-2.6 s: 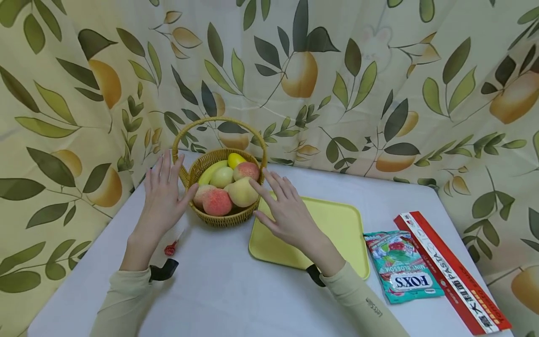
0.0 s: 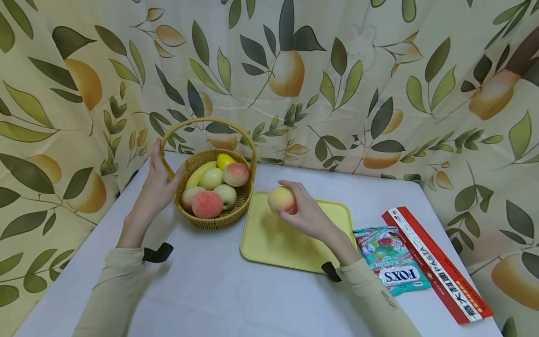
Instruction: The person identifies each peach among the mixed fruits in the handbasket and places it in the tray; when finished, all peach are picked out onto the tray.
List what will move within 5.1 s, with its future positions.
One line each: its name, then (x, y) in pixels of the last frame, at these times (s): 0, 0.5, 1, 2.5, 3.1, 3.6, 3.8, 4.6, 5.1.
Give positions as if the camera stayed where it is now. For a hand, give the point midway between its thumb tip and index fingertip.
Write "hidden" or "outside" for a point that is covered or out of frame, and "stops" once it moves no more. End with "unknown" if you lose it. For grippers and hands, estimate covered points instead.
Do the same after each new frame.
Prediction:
yellow peach with a pink blush: (281, 200) (283, 201) (268, 200) (262, 198) stops
right hand: (288, 197) (288, 194) (274, 192) (270, 188) (275, 189) (271, 190) (255, 195) (205, 209) (204, 210)

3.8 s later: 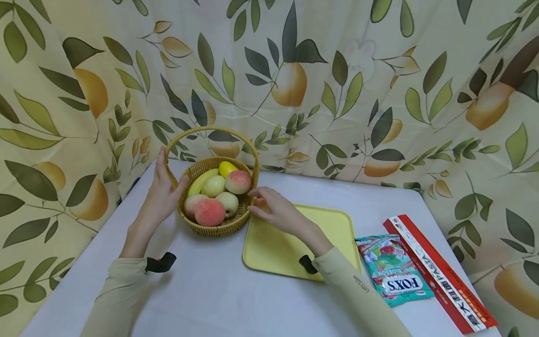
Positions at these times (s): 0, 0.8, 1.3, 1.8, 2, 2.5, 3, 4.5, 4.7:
deep pink peach: (210, 213) (207, 214) (207, 214) (221, 211) (225, 211) (265, 214) (302, 211) (300, 210) (297, 209)
right hand: (258, 201) (208, 216) (207, 216) (221, 210) (225, 210) (268, 213) (306, 207) stops

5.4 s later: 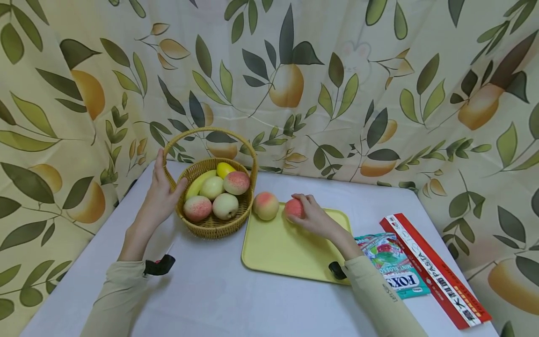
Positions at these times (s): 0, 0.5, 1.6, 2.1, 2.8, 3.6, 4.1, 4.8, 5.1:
right hand: (300, 206) (304, 206) (299, 205) (300, 204) (260, 196) (232, 186) (231, 186) (231, 190) (239, 193)

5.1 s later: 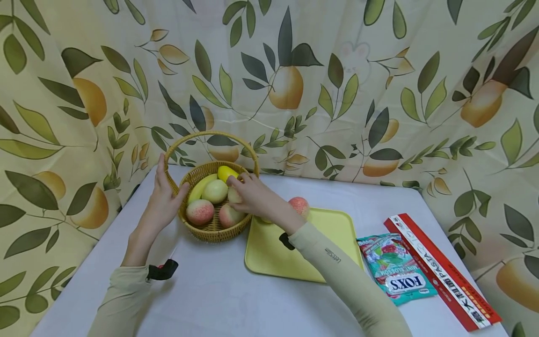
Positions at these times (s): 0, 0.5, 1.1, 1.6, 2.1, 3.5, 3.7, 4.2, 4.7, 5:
speckled pink and cream peach: (237, 193) (269, 195) (331, 207) (332, 213) (332, 216) stops
right hand: (240, 196) (274, 195) (336, 204) (335, 211) (335, 214) (332, 214) (327, 210) (281, 210) (243, 203) (238, 206)

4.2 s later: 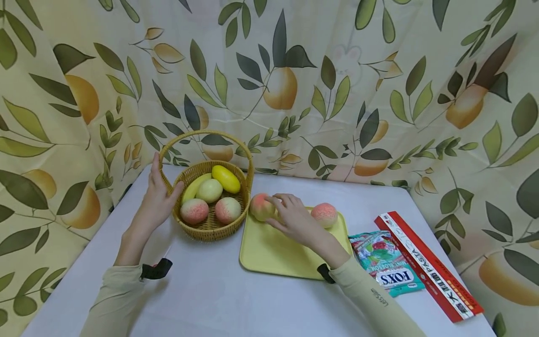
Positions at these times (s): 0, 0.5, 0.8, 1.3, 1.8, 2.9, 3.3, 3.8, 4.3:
pale cream peach with a pink side: (227, 211) (227, 211) (226, 211) (221, 212) (221, 212) (252, 208) (265, 217) (267, 230) (266, 240)
right hand: (275, 209) (238, 202) (233, 205) (226, 208) (222, 211) (255, 207) (267, 213) (269, 230) (268, 241)

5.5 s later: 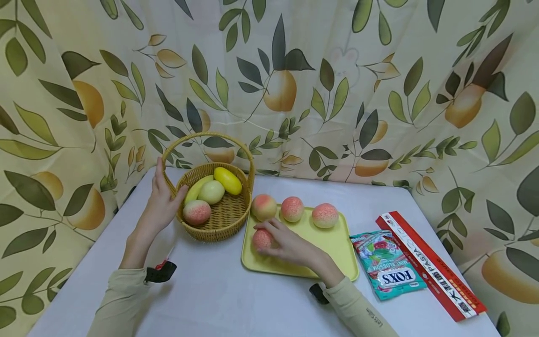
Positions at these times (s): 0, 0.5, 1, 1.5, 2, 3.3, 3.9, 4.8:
speckled pink and cream peach: (197, 213) (197, 213) (197, 213) (197, 213) (193, 215) (217, 212) (252, 208) (301, 242)
right hand: (266, 239) (263, 232) (247, 212) (209, 211) (196, 214) (219, 213) (254, 209) (304, 241)

